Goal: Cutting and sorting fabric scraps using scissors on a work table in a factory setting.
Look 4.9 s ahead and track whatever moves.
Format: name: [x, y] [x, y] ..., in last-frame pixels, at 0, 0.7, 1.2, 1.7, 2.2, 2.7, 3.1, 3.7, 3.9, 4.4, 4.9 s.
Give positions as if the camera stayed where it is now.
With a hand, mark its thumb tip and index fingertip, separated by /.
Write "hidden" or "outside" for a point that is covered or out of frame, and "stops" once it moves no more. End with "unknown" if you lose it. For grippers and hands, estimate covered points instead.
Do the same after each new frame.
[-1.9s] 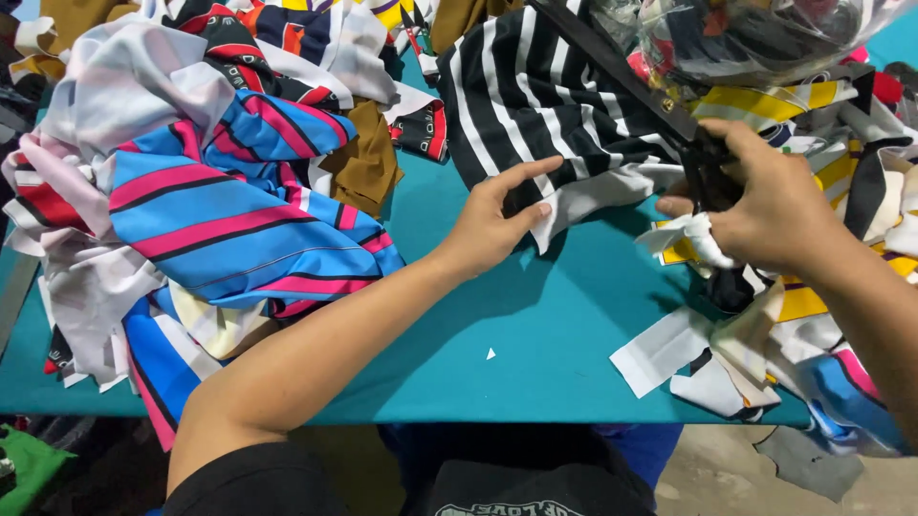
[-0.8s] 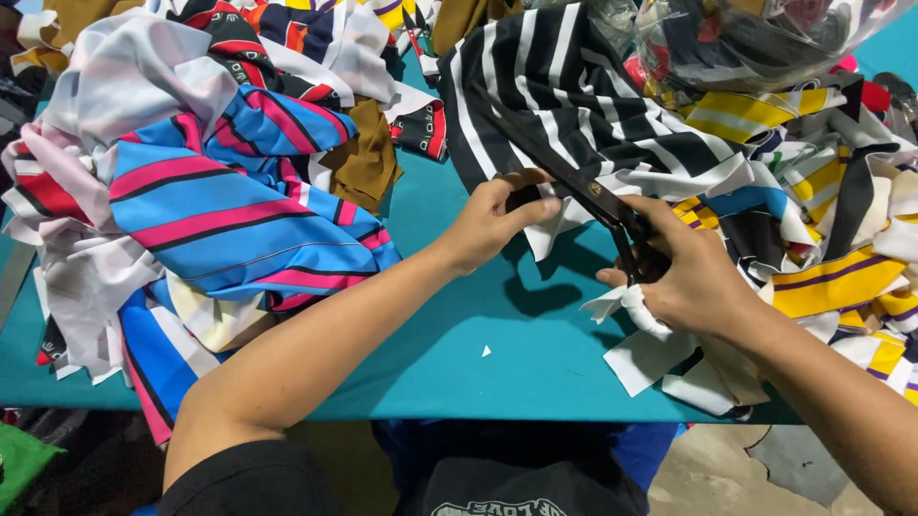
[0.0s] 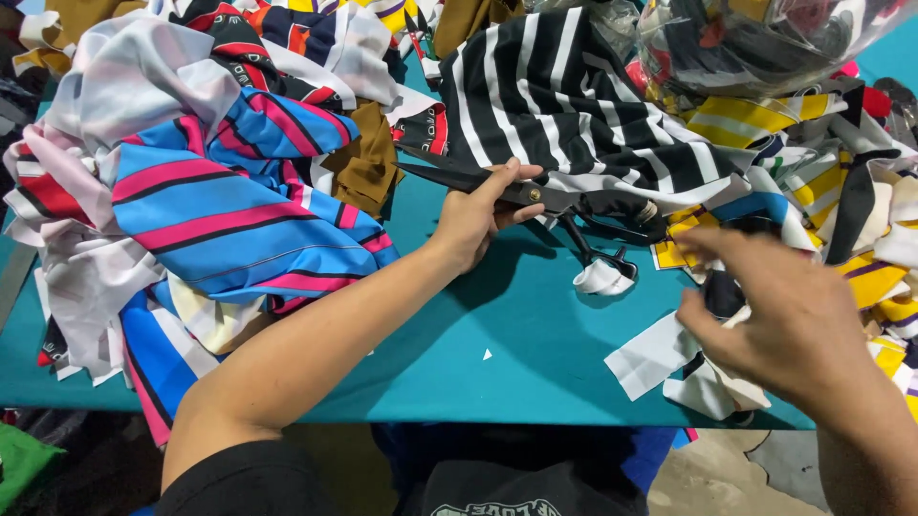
large black scissors: [534, 195] [534, 195] [533, 197] [533, 195] [535, 194] [536, 194] [536, 196] [545, 196] [545, 203] [529, 218] [638, 138]
bunch of yellow and white fabric scraps: [875, 294] [816, 260] [773, 267] [783, 272] [783, 272] [823, 264] [812, 261] stops
white rectangular fabric scrap: [651, 355] [651, 355] [651, 355] [769, 379] [749, 185] hidden hidden hidden hidden hidden hidden
left hand: [517, 163]/[537, 173] [516, 165]/[537, 174] [517, 167]/[536, 174] [518, 167]/[538, 176] [519, 167]/[539, 175] [520, 167]/[540, 176] [518, 163]/[541, 169] [527, 166]/[548, 172] [529, 165]/[549, 172] [531, 171]/[548, 175] [533, 182]/[558, 178]
right hand: [684, 292]/[695, 227] [832, 223]/[844, 206] [749, 291]/[773, 240] [738, 365]/[742, 352] [736, 249]/[748, 215] [679, 279]/[687, 217] [582, 270]/[581, 203] [605, 267]/[583, 192] [594, 278]/[581, 207] [568, 321]/[559, 259] [635, 238]/[629, 156]

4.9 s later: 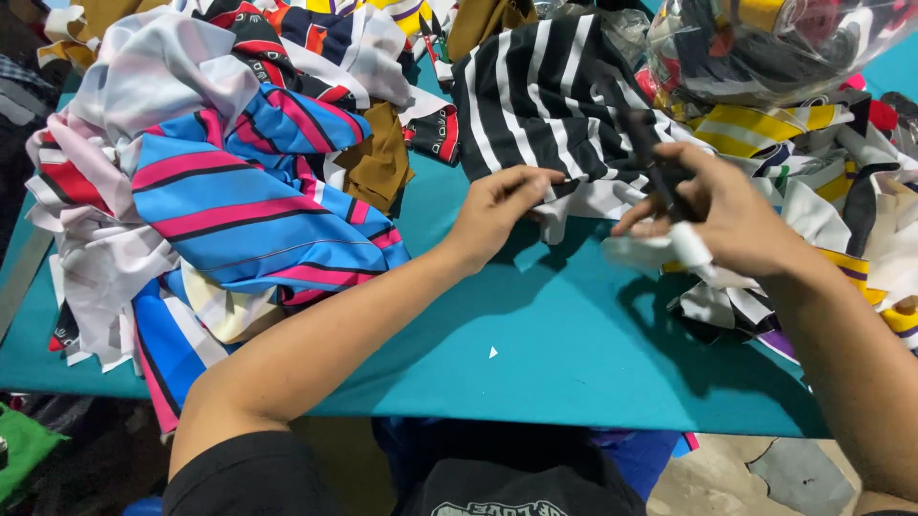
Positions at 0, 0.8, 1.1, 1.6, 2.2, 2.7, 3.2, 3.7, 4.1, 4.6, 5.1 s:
large black scissors: [644, 140] [689, 100] [691, 109] [662, 119] [679, 102] [641, 224] [616, 234] [606, 129] [527, 75] [563, 131] [581, 184]
black and white striped fabric: [559, 122] [563, 131] [563, 128] [560, 134] [564, 111] [574, 108] [575, 108] [573, 98] [570, 82] [575, 98] [557, 103]
left hand: [540, 181]/[564, 178] [574, 244]/[594, 210] [560, 224]/[585, 208] [596, 255]/[609, 200] [550, 175]/[569, 149] [528, 155]/[532, 101] [512, 135]/[509, 88] [527, 154]/[542, 129] [527, 152]/[532, 131] [503, 95]/[494, 52] [472, 90]/[461, 49]
right hand: [639, 238]/[634, 158] [640, 200]/[682, 127] [634, 207]/[683, 129] [611, 200]/[662, 130] [627, 197]/[671, 121] [715, 285]/[647, 260] [702, 304]/[655, 258] [691, 205]/[611, 186] [566, 146]/[526, 129] [636, 183]/[567, 183] [665, 221]/[595, 203]

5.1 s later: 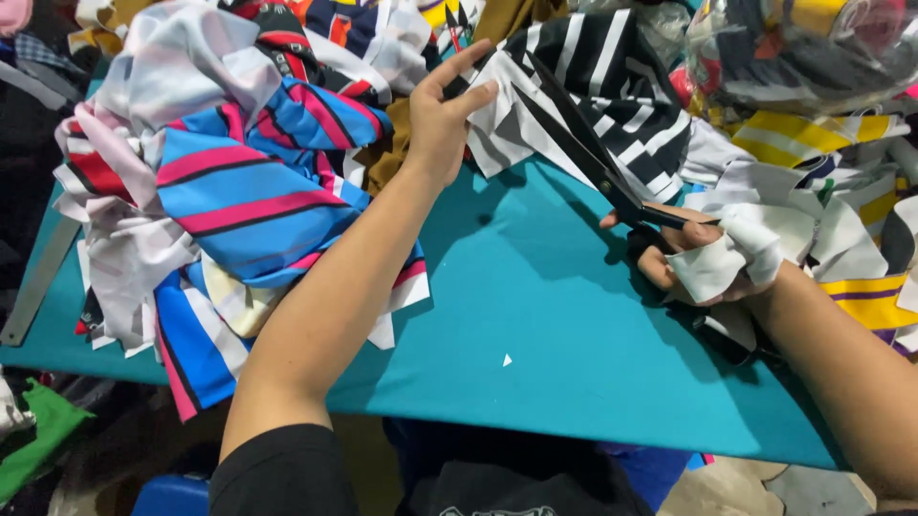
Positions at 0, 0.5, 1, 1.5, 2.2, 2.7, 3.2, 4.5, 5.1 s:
large black scissors: [607, 186] [599, 191] [585, 198] [577, 205] stops
left hand: [497, 84]/[487, 41] [504, 96]/[491, 46] [535, 122]/[516, 49] [538, 137]/[523, 52] [530, 110]/[521, 52] [544, 132]/[526, 53] [557, 150]/[522, 46] [547, 149]/[528, 51] [538, 138]/[530, 50]
right hand: [694, 231]/[620, 206] [675, 243]/[595, 232] [642, 267]/[584, 244] [614, 281]/[574, 255] [619, 276]/[580, 254] [610, 283]/[575, 254] [612, 284]/[579, 254] [615, 288]/[579, 257] [599, 286]/[576, 258]

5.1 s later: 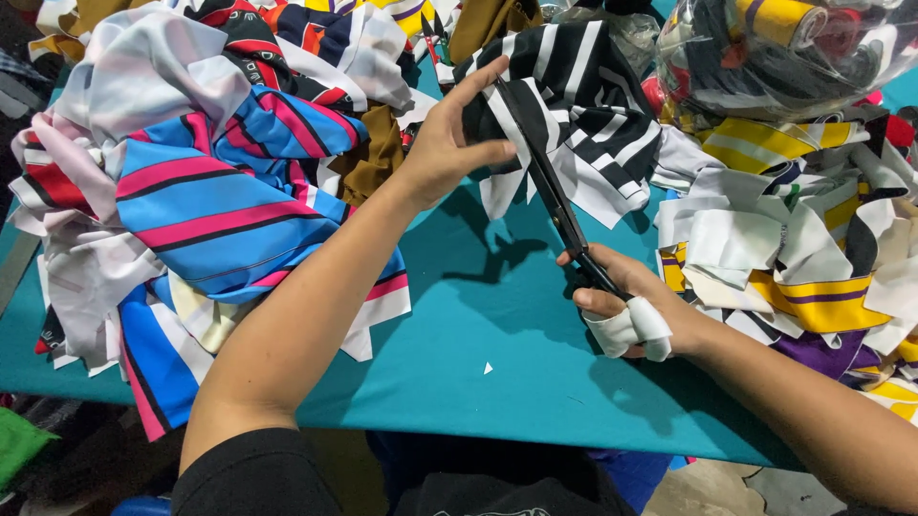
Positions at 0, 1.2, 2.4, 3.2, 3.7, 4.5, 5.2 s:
left hand: [515, 149]/[506, 63] [522, 141]/[504, 59] [532, 161]/[503, 59] [522, 150]/[502, 52] [529, 159]/[507, 59] [526, 150]/[501, 56] [509, 120]/[499, 58]

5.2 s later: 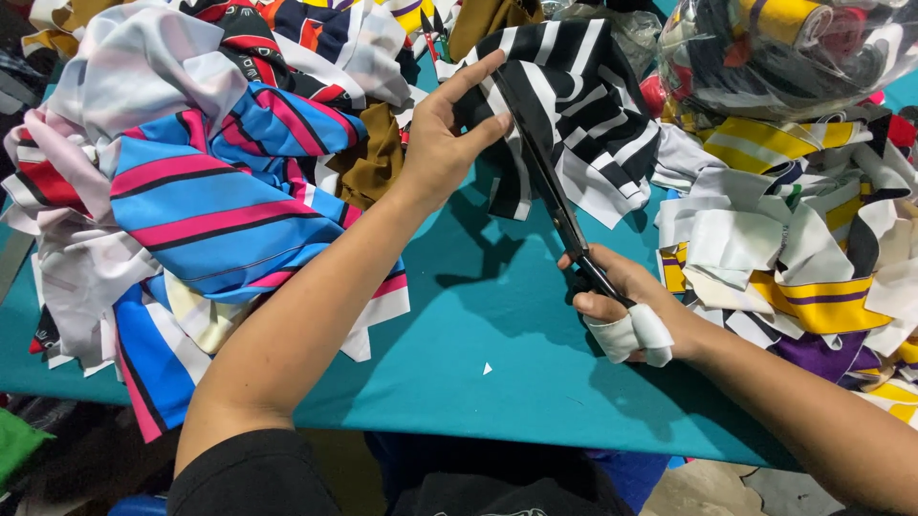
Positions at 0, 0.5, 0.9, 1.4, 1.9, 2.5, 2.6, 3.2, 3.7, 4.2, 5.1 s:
left hand: [510, 117]/[500, 54] [531, 151]/[503, 54] [508, 116]/[500, 54] [534, 150]/[499, 53] [514, 123]/[498, 54] [536, 143]/[505, 55] [526, 129]/[503, 57] [535, 147]/[504, 53] [517, 126]/[501, 55] [536, 147]/[506, 50] [534, 144]/[509, 53]

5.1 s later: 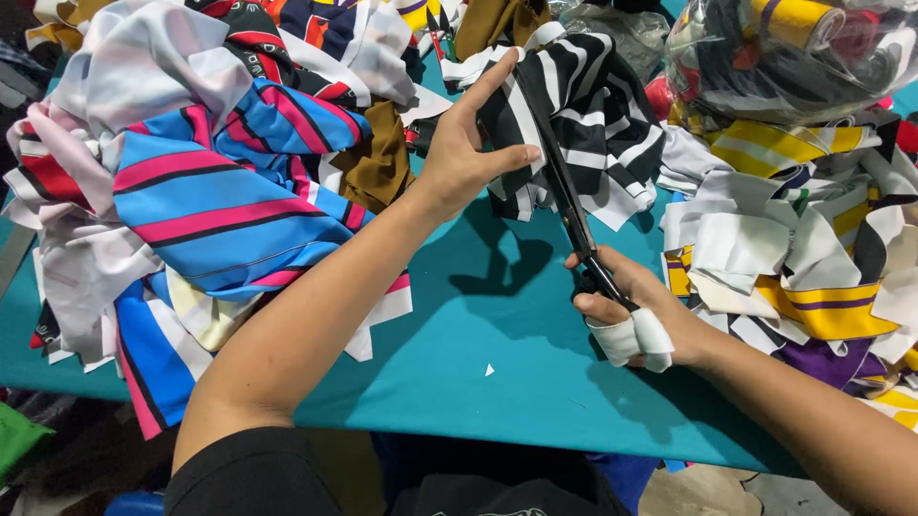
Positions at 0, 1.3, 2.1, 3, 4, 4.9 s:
left hand: [539, 146]/[515, 54] [531, 143]/[514, 56] [523, 136]/[506, 53] [532, 148]/[516, 54] [501, 112]/[501, 53] [524, 142]/[509, 53]

